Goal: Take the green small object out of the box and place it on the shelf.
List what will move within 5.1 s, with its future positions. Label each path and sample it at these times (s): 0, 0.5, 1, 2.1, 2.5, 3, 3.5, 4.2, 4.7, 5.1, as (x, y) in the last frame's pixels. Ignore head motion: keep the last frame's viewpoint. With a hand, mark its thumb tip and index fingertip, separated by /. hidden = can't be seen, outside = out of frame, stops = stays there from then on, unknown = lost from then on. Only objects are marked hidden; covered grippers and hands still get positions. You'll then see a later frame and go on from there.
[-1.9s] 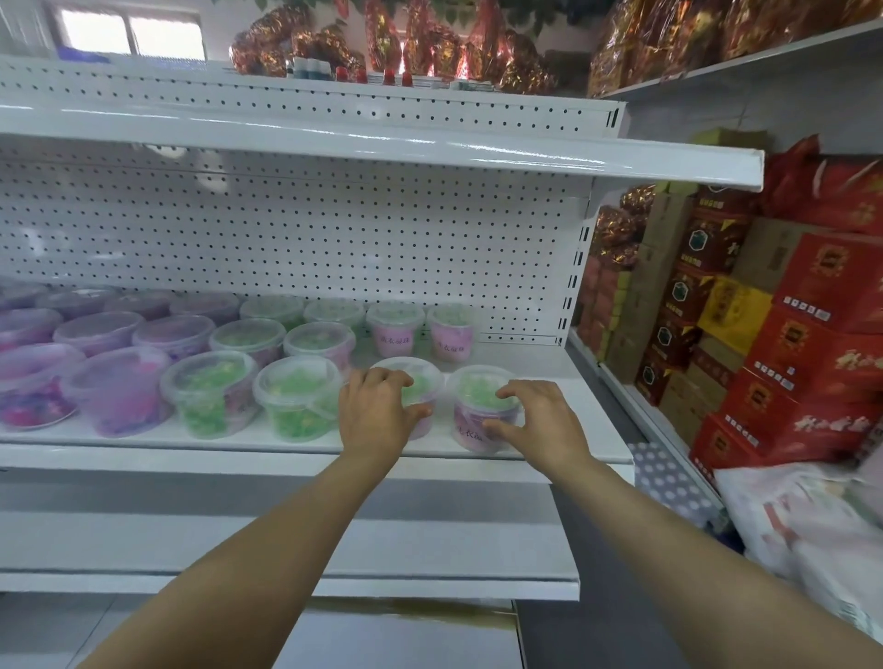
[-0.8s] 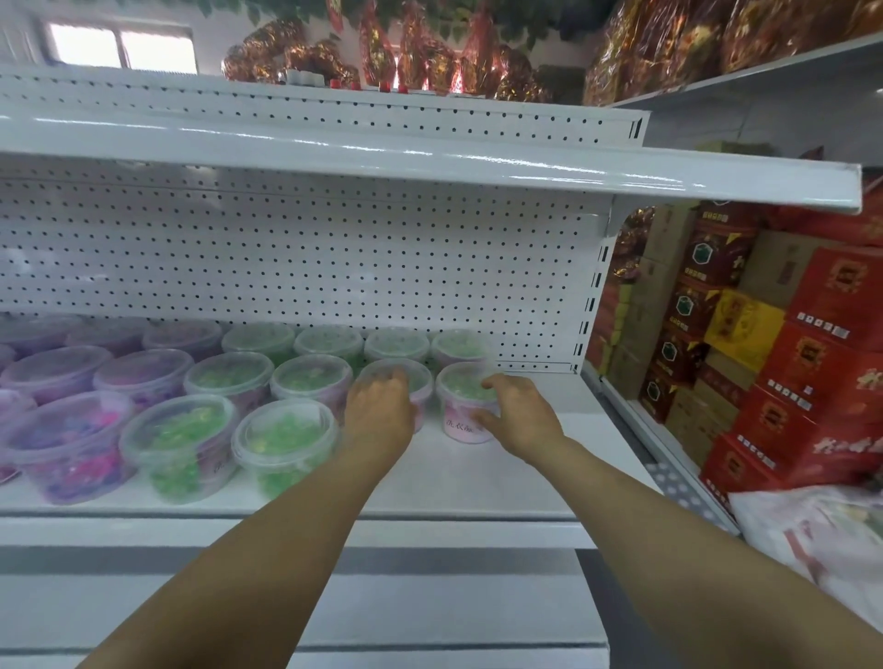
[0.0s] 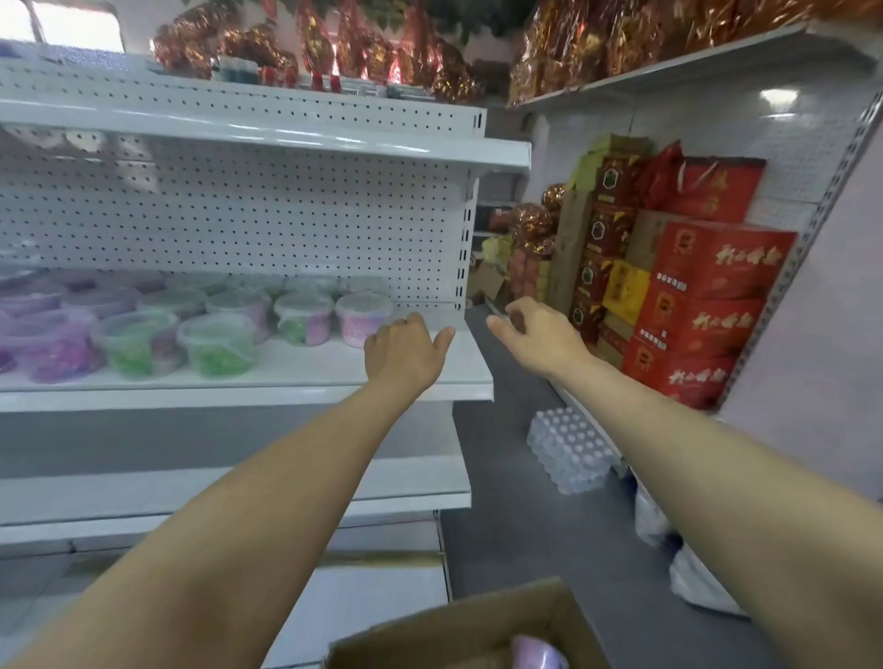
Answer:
clear tub of green pods: (538, 654) (538, 654) (538, 654) outside outside (404, 542) (327, 372) (305, 348) stops
clear tub of green pods: hidden outside outside outside outside (485, 561) (413, 416) (376, 354) (373, 353) (367, 347)
left hand: (448, 325)/(418, 329) (511, 523)/(478, 526) (528, 651)/(512, 648) outside outside (392, 543)/(388, 556) (315, 377)/(314, 391) (292, 330)/(281, 367) (315, 351)/(298, 338) (308, 350)/(294, 333)
right hand: (489, 315)/(508, 310) (565, 517)/(581, 523) outside outside outside (500, 550)/(510, 575) (431, 405)/(439, 425) (390, 342)/(401, 360) (375, 335)/(406, 343) (346, 341)/(385, 322)

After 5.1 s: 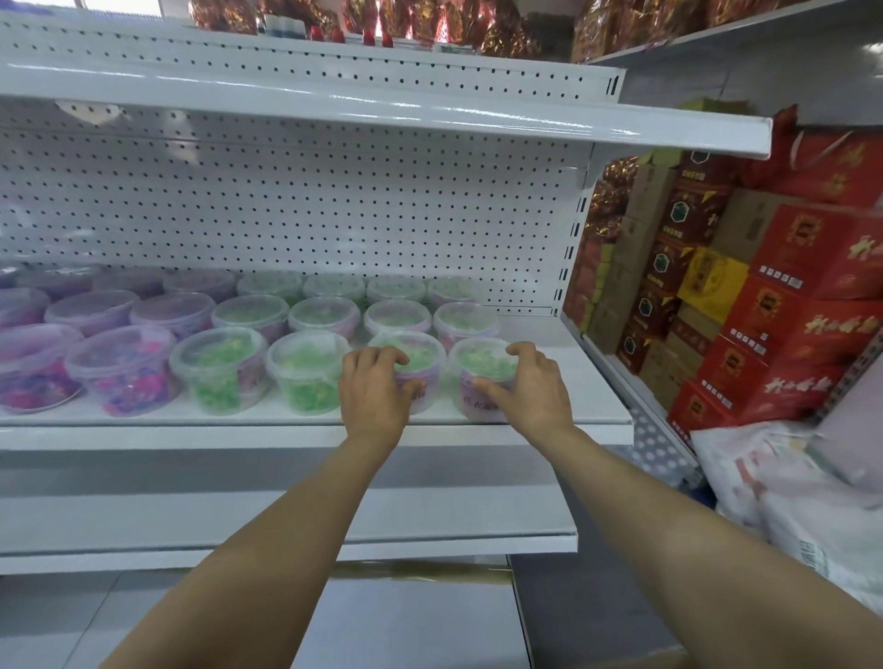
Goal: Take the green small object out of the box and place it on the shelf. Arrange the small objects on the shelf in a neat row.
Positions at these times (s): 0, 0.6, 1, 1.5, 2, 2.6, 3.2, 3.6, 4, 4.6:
left hand: (420, 385)/(403, 363) (402, 391)/(378, 347) (182, 512)/(151, 455) outside outside outside outside outside outside outside
right hand: (471, 377)/(511, 350) (450, 388)/(474, 338) (319, 522)/(366, 431) outside outside outside (3, 283)/(42, 281) outside/(15, 274) outside outside

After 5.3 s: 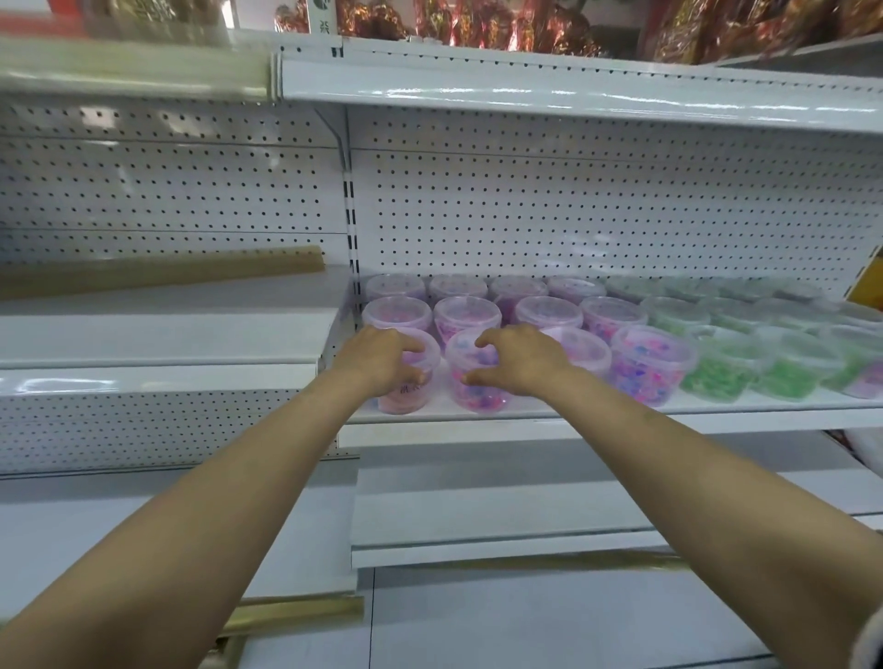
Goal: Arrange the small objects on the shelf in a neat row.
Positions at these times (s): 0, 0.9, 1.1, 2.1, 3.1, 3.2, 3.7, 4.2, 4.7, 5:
clear tub of pink and blue pods: (479, 371) (477, 370) (473, 371) (478, 368) (468, 353) stops
left hand: (427, 377)/(423, 352) (422, 376)/(411, 347) (420, 380)/(411, 349) (417, 377)/(411, 346) (564, 286)/(554, 298) (563, 287)/(546, 298) (564, 285)/(542, 296) (591, 302)/(575, 306) (588, 313)/(564, 313) (615, 336)/(597, 321)
right hand: (463, 377)/(478, 340) (485, 381)/(477, 346) (454, 379)/(467, 345) (490, 376)/(480, 343) (602, 280)/(610, 300) (600, 284)/(604, 303) (579, 285)/(585, 301) (605, 308)/(616, 319) (592, 309)/(601, 329) (622, 330)/(619, 330)

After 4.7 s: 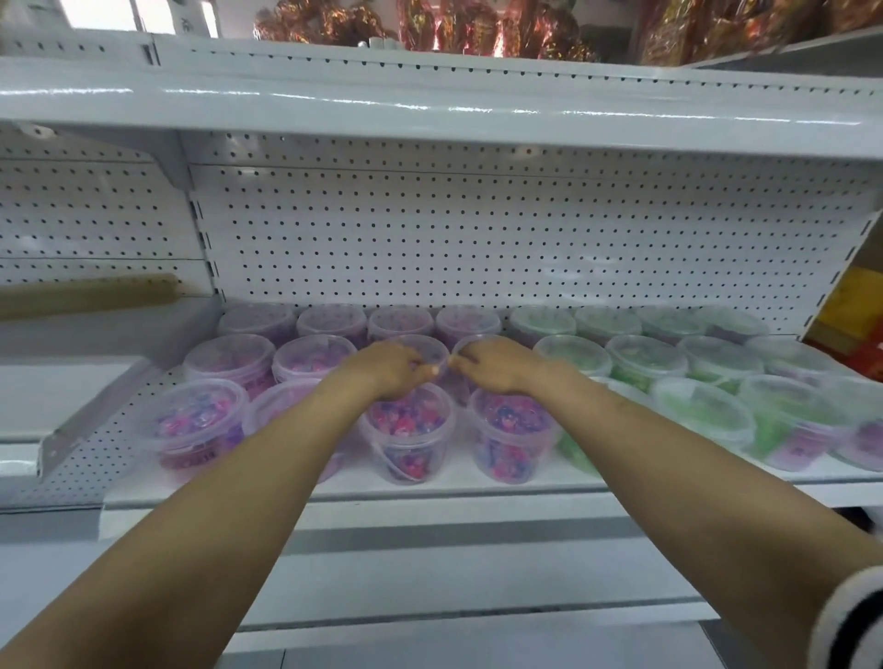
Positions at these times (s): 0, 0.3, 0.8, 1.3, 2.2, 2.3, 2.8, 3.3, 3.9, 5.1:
clear tub of pink and blue pods: (513, 435) (511, 436) (507, 435) (500, 439) (497, 438) (498, 439) (495, 435) (494, 434) (495, 419) (495, 419)
left hand: (440, 366)/(427, 360) (448, 402)/(442, 378) (412, 450)/(427, 398) (430, 461)/(416, 400) (456, 442)/(405, 400) (443, 454)/(410, 415) (418, 453)/(407, 405) (432, 453)/(406, 410) (464, 400)/(423, 386) (575, 328)/(550, 329)
right hand: (450, 359)/(467, 382) (464, 393)/(477, 386) (496, 447)/(490, 394) (514, 463)/(502, 410) (497, 458)/(504, 415) (520, 463)/(508, 417) (507, 458)/(501, 414) (496, 451)/(502, 411) (501, 403)/(509, 389) (599, 327)/(604, 342)

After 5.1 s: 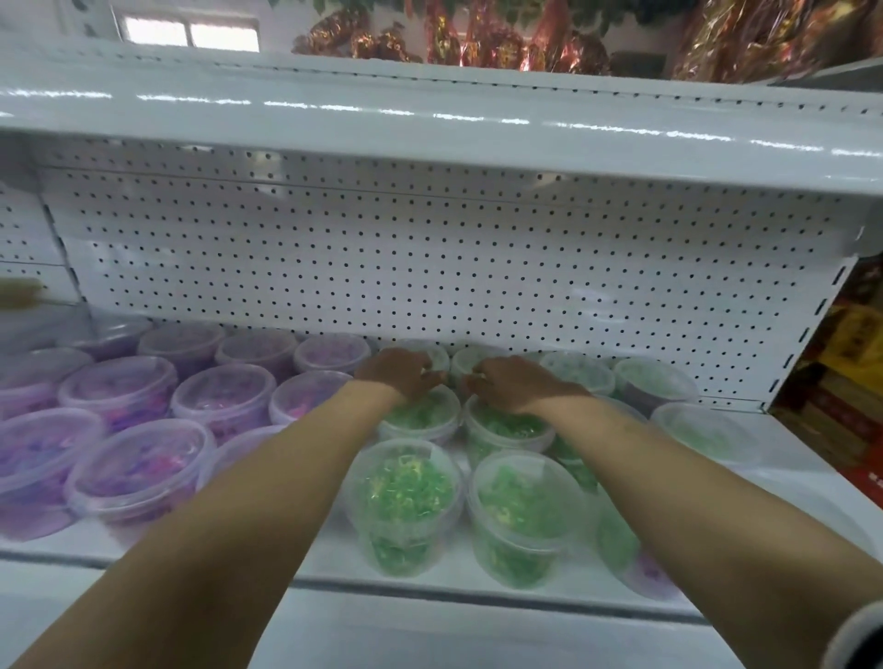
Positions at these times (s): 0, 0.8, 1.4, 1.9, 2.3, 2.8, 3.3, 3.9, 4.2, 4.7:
clear tub of green pods: (524, 516) (524, 516) (524, 516) (524, 516) (515, 531) (505, 540) (496, 529) (496, 521) (494, 523) (491, 516)
left hand: (440, 372)/(424, 370) (459, 408)/(449, 401) (442, 421)/(433, 414) (445, 454)/(430, 423) (456, 542)/(440, 474) (409, 567)/(398, 483) (403, 539)/(399, 485) (393, 538)/(404, 489) (394, 539)/(398, 487) (398, 532)/(393, 481)
right hand: (466, 373)/(483, 391) (483, 410)/(496, 416) (469, 419)/(485, 427) (459, 465)/(489, 420) (465, 534)/(498, 467) (475, 569)/(503, 478) (554, 559)/(500, 490) (487, 557)/(500, 484) (487, 557)/(489, 495) (494, 542)/(483, 476)

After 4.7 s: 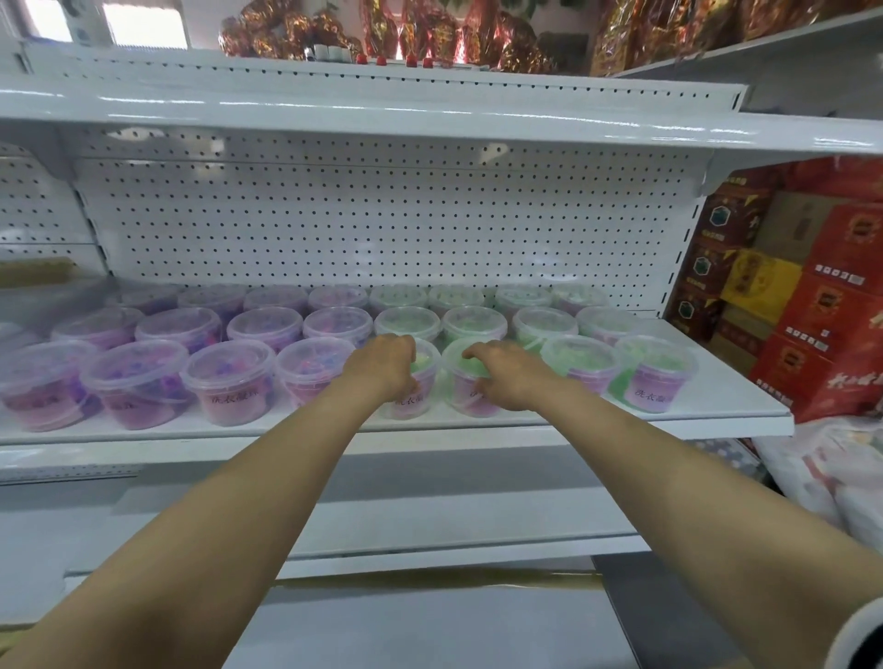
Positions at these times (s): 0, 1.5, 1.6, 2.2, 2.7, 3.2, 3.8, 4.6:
clear tub of green pods: (579, 364) (579, 364) (579, 364) (579, 364) (579, 364) (590, 379) (592, 370) (570, 373)
clear tub of green pods: (653, 372) (653, 372) (653, 372) (653, 372) (653, 372) (650, 375) (649, 373) (630, 372)
left hand: (416, 383)/(408, 357) (552, 299)/(525, 302) (551, 301)/(524, 302) (596, 319)/(566, 331) (581, 321)/(557, 326) (623, 353)/(605, 343) (606, 378)/(592, 364) (579, 376)/(569, 365)
right hand: (477, 382)/(466, 349) (570, 301)/(570, 305) (572, 295)/(568, 303) (607, 310)/(605, 315) (592, 321)/(597, 325) (636, 349)/(636, 338) (658, 379)/(647, 356) (635, 375)/(625, 359)

